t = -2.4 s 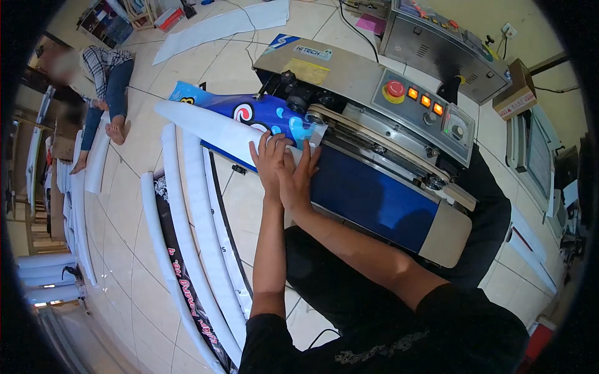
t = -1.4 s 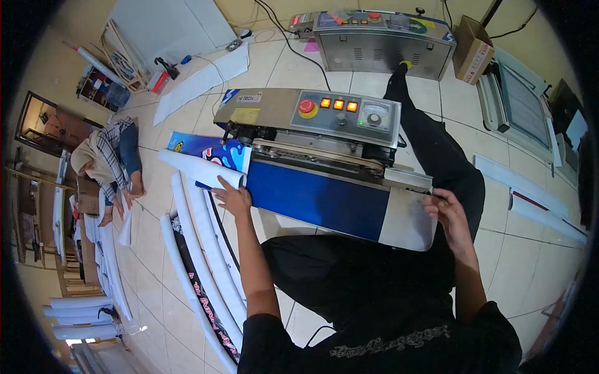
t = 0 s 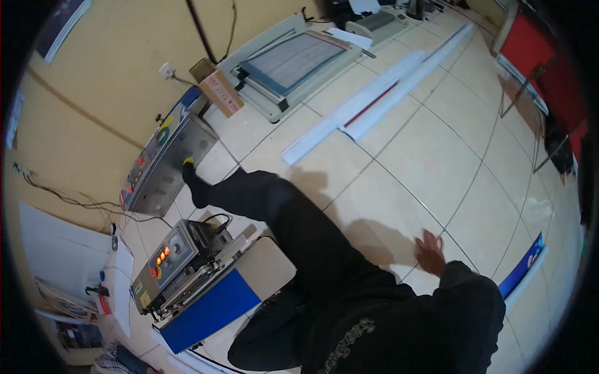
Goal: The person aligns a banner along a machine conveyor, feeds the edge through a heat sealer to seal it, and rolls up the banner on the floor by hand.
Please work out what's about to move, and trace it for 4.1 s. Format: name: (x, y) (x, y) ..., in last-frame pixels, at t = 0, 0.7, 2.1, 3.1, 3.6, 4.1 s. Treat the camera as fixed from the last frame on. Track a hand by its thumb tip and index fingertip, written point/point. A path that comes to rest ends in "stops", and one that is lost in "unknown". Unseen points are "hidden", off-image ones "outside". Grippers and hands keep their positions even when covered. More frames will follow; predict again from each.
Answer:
blue printed banner with white back: (524, 271) (524, 271) (515, 273) (485, 191) (479, 202) (476, 196)
left hand: (219, 362)/(214, 364) (494, 231)/(488, 221) (495, 248)/(495, 245) (450, 199)/(458, 200) (424, 192)/(426, 190) (440, 213)/(457, 198)
right hand: (417, 255)/(418, 239) (431, 285)/(439, 268) (480, 320)/(492, 317) (473, 224)/(475, 205) (485, 273)/(485, 266) (469, 246)/(476, 226)

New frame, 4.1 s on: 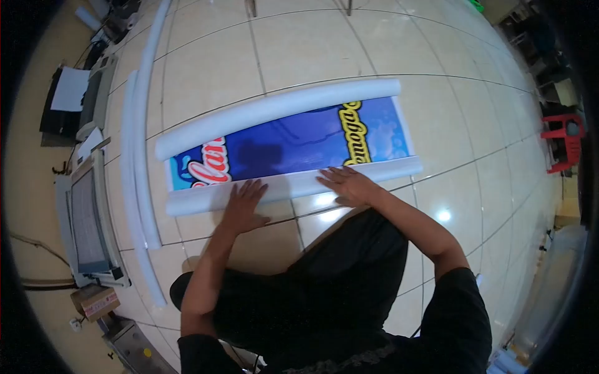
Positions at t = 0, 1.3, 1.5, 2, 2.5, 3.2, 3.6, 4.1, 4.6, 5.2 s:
blue printed banner with white back: (285, 150) (239, 177) (241, 171) (245, 172) (247, 174) (255, 194) (259, 187) (229, 220) (255, 215) (211, 175)
left hand: (266, 221)/(265, 185) (208, 222)/(212, 203) (238, 201)/(233, 175) (246, 212)/(247, 185) (252, 209)/(254, 188) (259, 224)/(261, 198) (257, 219)/(260, 195) (169, 213)/(166, 219) (196, 202)/(180, 195) (263, 197)/(259, 179)
right hand: (338, 201)/(320, 178) (367, 186)/(352, 174) (328, 182)/(313, 155) (320, 187)/(309, 172) (318, 192)/(304, 175) (321, 196)/(306, 184) (314, 198)/(295, 186) (312, 207)/(296, 189) (308, 186)/(299, 168) (275, 192)/(263, 168)

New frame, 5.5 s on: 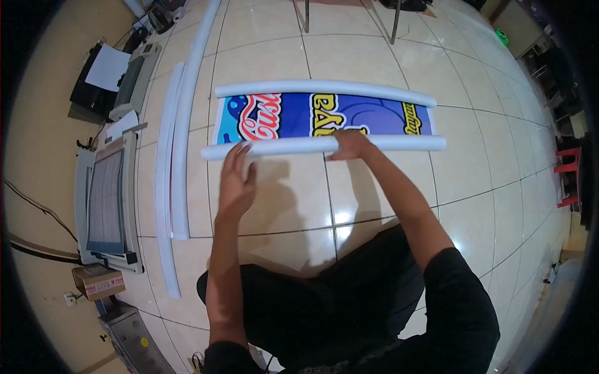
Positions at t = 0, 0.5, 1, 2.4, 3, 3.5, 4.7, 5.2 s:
blue printed banner with white back: (326, 122) (322, 151) (325, 167) (321, 145) (327, 170) (322, 178) (335, 207) (348, 207)
left hand: (254, 166)/(249, 146) (253, 199)/(245, 182) (198, 188)/(199, 183) (298, 143)/(282, 137) (271, 146)/(255, 141) (279, 198)/(277, 176) (202, 225)/(208, 223) (212, 207)/(210, 225)
right hand: (334, 154)/(334, 137) (332, 175)/(329, 156) (328, 209)/(319, 185) (328, 165)/(326, 141) (337, 159)/(337, 141) (344, 184)/(335, 165) (347, 222)/(331, 208) (348, 224)/(331, 208)

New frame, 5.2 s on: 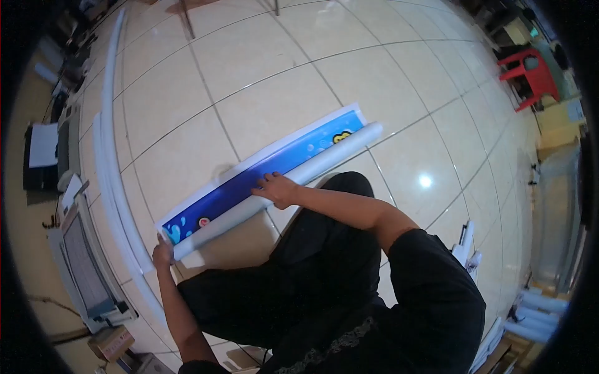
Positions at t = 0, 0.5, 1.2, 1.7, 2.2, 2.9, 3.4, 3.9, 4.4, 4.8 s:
blue printed banner with white back: (273, 185) (243, 161) (256, 190) (255, 169) (256, 182) (252, 188) (247, 191) (264, 192) (158, 195) (158, 195)
left hand: (159, 232)/(166, 248) (146, 230)/(142, 236) (232, 246)/(230, 237) (222, 213)/(211, 194) (234, 218)/(223, 198) (226, 220)/(209, 201) (158, 267)/(154, 261) (183, 286)/(183, 283) (212, 312)/(215, 309) (233, 338)/(235, 328)
right hand: (276, 201)/(254, 192) (242, 155)/(230, 139) (256, 200)/(233, 188) (301, 124)/(305, 105) (362, 117)/(362, 109) (353, 112)/(358, 112) (358, 115)/(360, 115) (325, 116)/(347, 113) (199, 253)/(187, 236) (236, 237)/(234, 235)

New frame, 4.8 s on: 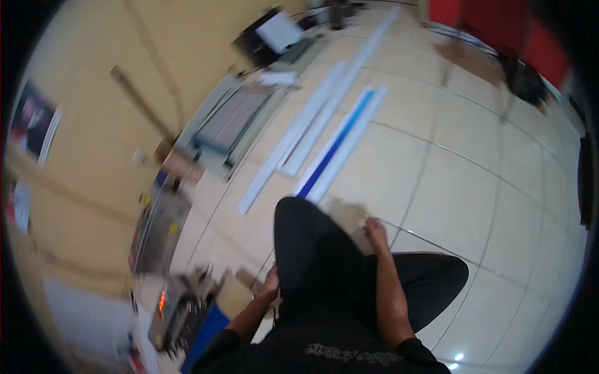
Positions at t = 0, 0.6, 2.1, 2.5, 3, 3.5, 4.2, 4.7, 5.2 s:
blue printed banner with white back: (342, 145) (342, 145) (342, 145) (342, 145) (339, 158) (290, 225) (283, 240) (280, 243) (290, 256)
left hand: (277, 263)/(285, 263) (284, 365)/(266, 364) outside outside (185, 348)/(191, 333) (212, 290)/(223, 284) (207, 298)/(216, 299) (201, 294)/(206, 293) (208, 298)/(207, 295)
right hand: (367, 223)/(365, 221) (355, 241)/(362, 234) (336, 261)/(339, 246) (334, 265)/(335, 248) (294, 217)/(281, 210) (243, 274)/(230, 268) (246, 291)/(230, 293) (210, 259)/(206, 252) (232, 269)/(232, 262)

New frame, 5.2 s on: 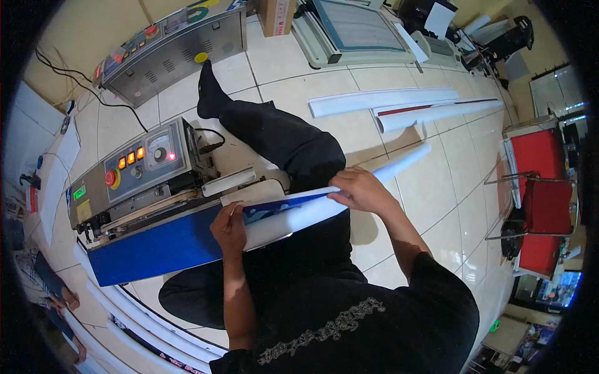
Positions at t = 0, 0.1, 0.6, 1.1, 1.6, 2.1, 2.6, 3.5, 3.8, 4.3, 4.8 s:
blue printed banner with white back: (332, 201) (337, 198) (332, 191) (311, 200) (324, 187) (328, 192) (330, 193) (330, 192) (326, 195) (308, 208) (302, 205)
left hand: (240, 207)/(239, 202) (238, 207)/(237, 201) (228, 191)/(233, 194) (223, 188)/(221, 187) (233, 196)/(229, 185) (237, 202)/(230, 187) (233, 195)/(227, 188) (228, 186)/(229, 187) stops
right hand: (331, 200)/(337, 191) (331, 191)/(335, 182) (309, 172)/(306, 153) (265, 195)/(256, 176) (251, 193)/(243, 174) (291, 160)/(298, 157) (246, 193)/(243, 184) (305, 167)/(304, 165) (309, 167)/(310, 165) (244, 189)/(242, 182) (295, 171)/(295, 169)

